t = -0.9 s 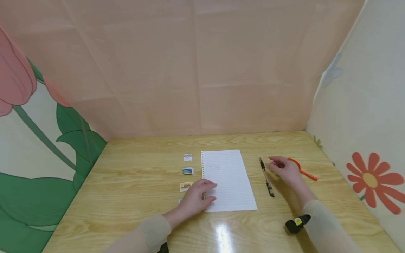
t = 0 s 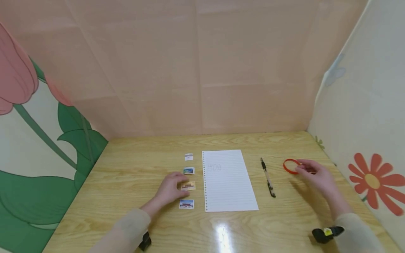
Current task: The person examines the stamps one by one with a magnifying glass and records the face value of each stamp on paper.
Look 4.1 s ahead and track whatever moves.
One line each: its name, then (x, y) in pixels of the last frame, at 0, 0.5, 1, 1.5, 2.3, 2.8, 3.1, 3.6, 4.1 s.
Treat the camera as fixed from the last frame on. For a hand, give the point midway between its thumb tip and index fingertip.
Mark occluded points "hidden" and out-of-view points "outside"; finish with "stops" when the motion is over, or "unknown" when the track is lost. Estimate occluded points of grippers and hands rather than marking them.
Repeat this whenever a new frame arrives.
red magnifying glass: (296, 168) (296, 168) (296, 168) (296, 168) (301, 170) (301, 170) (293, 167) (265, 169) (232, 175)
right hand: (305, 165) (315, 166) (318, 169) (315, 173) (312, 173) (313, 174) (306, 171) (278, 172) (244, 177)

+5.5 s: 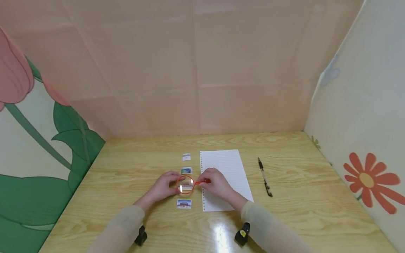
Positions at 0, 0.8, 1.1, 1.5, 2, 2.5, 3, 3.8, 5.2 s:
red magnifying glass: (193, 184) (195, 184) (196, 184) (199, 182) (237, 172) (274, 168) (293, 168) (300, 170) (303, 173)
right hand: (205, 184) (209, 183) (209, 183) (212, 183) (250, 175) (288, 171) (306, 171) (314, 174) (284, 165)

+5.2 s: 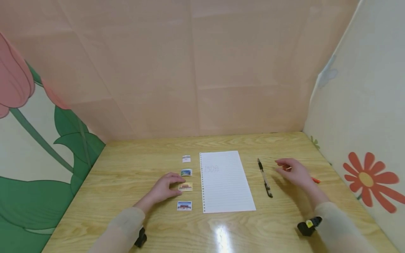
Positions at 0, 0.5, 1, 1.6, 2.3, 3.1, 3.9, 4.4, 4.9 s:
black pen: (265, 178) (265, 178) (266, 177) (269, 178) (270, 178) (267, 178) (261, 175) (257, 162) (250, 161)
right hand: (284, 165) (270, 166) (268, 167) (267, 168) (268, 169) (264, 166) (260, 163) (253, 159) (243, 158)

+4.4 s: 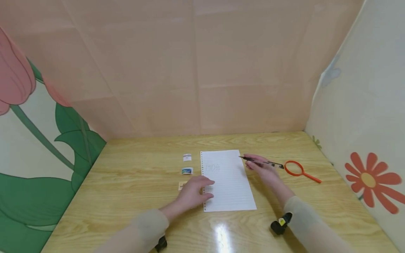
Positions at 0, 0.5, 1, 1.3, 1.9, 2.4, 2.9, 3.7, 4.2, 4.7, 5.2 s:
black pen: (261, 162) (253, 160) (247, 159) (243, 160) (244, 158) (242, 159) (244, 160) (244, 161) (245, 158) (244, 160) (245, 162)
left hand: (221, 189) (233, 189) (232, 192) stops
right hand: (254, 159) (244, 158) (239, 160) (236, 162) (238, 162) (237, 164) (238, 166) (239, 166) (241, 162) (240, 165) (241, 167)

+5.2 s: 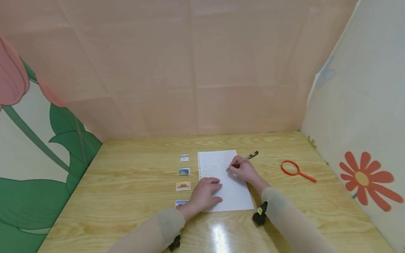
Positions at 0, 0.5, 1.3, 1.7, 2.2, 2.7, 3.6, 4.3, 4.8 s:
black pen: (242, 162) (242, 159) (245, 159) (249, 160) (248, 159) (251, 158) stops
right hand: (238, 167) (238, 163) (241, 164) (244, 166) (242, 163) (245, 162) (246, 163) stops

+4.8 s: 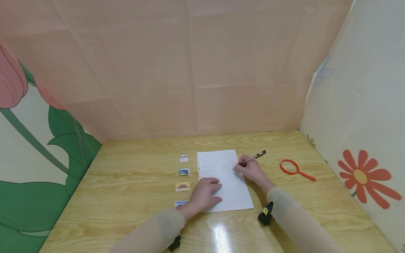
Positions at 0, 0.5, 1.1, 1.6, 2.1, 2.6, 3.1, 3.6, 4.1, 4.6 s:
black pen: (250, 160) (251, 159) (255, 160) (257, 159) (263, 161) (267, 164) (264, 175) (268, 173) stops
right hand: (246, 165) (246, 164) (250, 166) (251, 163) (254, 162) (259, 163) (264, 161) (266, 159) (269, 160) (268, 163)

